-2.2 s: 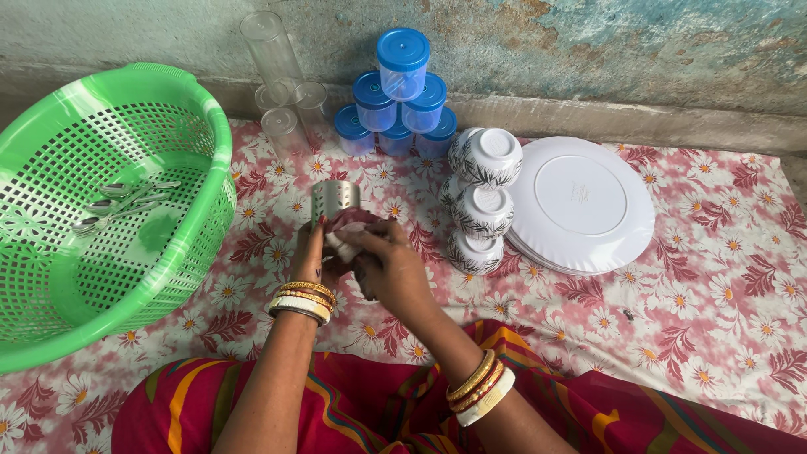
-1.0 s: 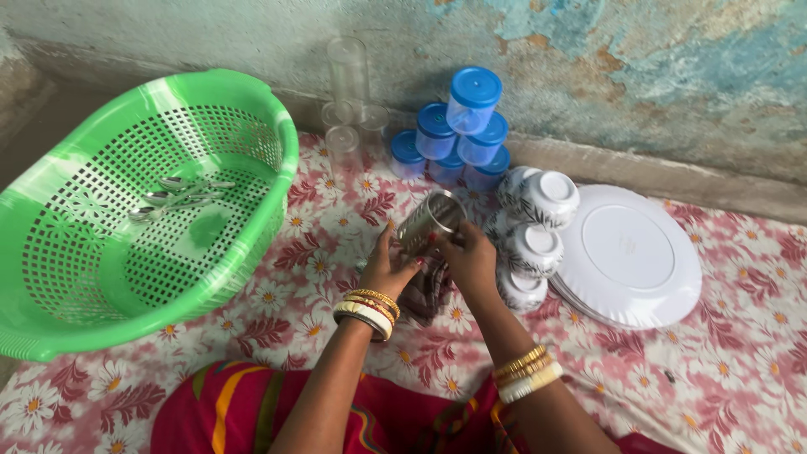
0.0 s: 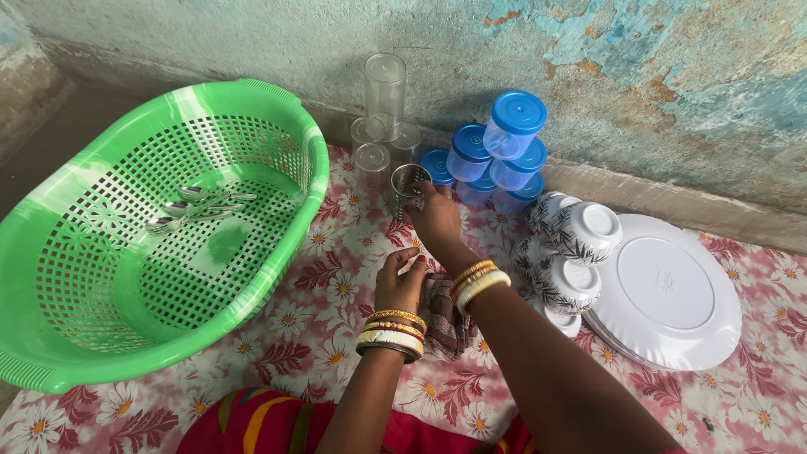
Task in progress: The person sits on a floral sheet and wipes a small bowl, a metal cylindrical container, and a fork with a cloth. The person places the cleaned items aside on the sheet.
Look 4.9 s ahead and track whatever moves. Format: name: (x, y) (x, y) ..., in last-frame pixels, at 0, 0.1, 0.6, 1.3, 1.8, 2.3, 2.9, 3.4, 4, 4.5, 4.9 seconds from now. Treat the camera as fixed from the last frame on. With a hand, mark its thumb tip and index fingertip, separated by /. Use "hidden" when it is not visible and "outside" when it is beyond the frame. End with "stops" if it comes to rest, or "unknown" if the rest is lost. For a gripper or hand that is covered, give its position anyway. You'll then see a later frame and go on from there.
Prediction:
maroon checked cloth: (444, 318) (444, 318) (440, 295) (450, 292) (450, 292) (450, 292) (450, 292) (450, 292) (463, 273) (476, 272) (485, 261)
steel fork: hidden hidden hidden hidden hidden hidden hidden hidden (378, 272) (450, 280) (452, 280)
steel spoons: (197, 209) (197, 209) (197, 209) (197, 209) (221, 204) (228, 217) (251, 248) (233, 281) (242, 271) stops
left hand: (421, 263)/(415, 253) (420, 259)/(414, 251) (413, 263)/(399, 251) (183, 210)/(175, 204) (211, 214)/(208, 178) (209, 225)/(206, 218) (253, 247)/(234, 260) (242, 238)/(236, 237) (372, 267)/(359, 261) (433, 278)/(424, 270) (434, 287)/(432, 285)
right hand: (406, 210)/(415, 186) (415, 221)/(430, 192) (448, 329)/(439, 298) (453, 329)/(452, 293) (450, 339)/(444, 301) (451, 332)/(445, 296) (453, 333)/(447, 296) (453, 332)/(447, 296) (487, 281)/(478, 264) (479, 275)/(493, 257) (484, 272)/(505, 249)

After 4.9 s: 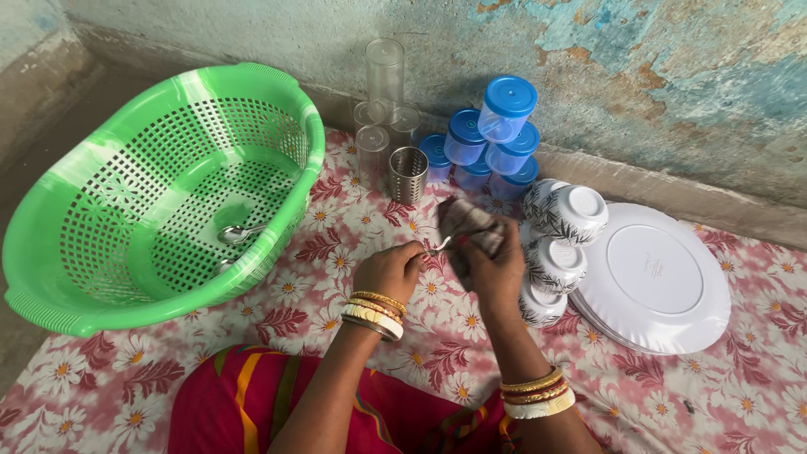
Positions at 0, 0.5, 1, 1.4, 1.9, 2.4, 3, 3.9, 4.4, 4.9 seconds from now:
maroon checked cloth: (468, 233) (420, 233) (464, 216) (477, 230) (451, 220) (425, 234) (423, 237) (459, 223) (495, 223) (454, 229)
steel fork: (435, 250) (404, 267) (403, 230) (423, 242) (413, 243) hidden hidden (409, 233) stops
left hand: (418, 256)/(416, 254) (397, 253)/(398, 250) (386, 247)/(392, 254) (405, 256)/(409, 261) (401, 252)/(403, 256) (393, 248)/(395, 250) (393, 248)/(394, 248) (393, 249)/(395, 247) (392, 243)/(396, 236) (389, 242)/(390, 235)
right hand: (465, 243)/(487, 221) (419, 266)/(414, 239) (464, 240)/(464, 216) (484, 243)/(479, 222) (455, 244)/(445, 228) (432, 259)/(416, 241) (429, 259)/(413, 242) (461, 244)/(451, 221) (494, 237)/(492, 213) (457, 243)/(446, 227)

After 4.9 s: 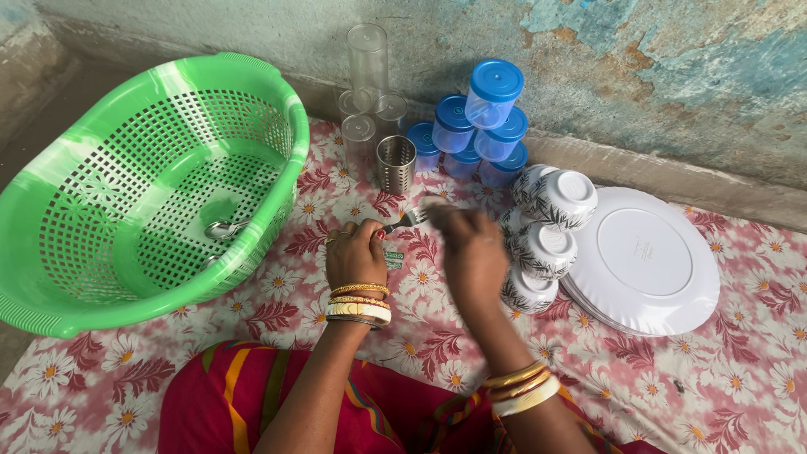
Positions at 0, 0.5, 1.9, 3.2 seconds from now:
maroon checked cloth: (444, 218) (424, 214) (487, 220) (471, 214)
left hand: (378, 233)/(379, 225) (376, 236)/(377, 229) (545, 400)/(548, 378) (383, 233)/(392, 237)
right hand: (447, 232)/(435, 216) (434, 243)/(417, 223) (497, 213)/(504, 192) (469, 230)/(472, 198)

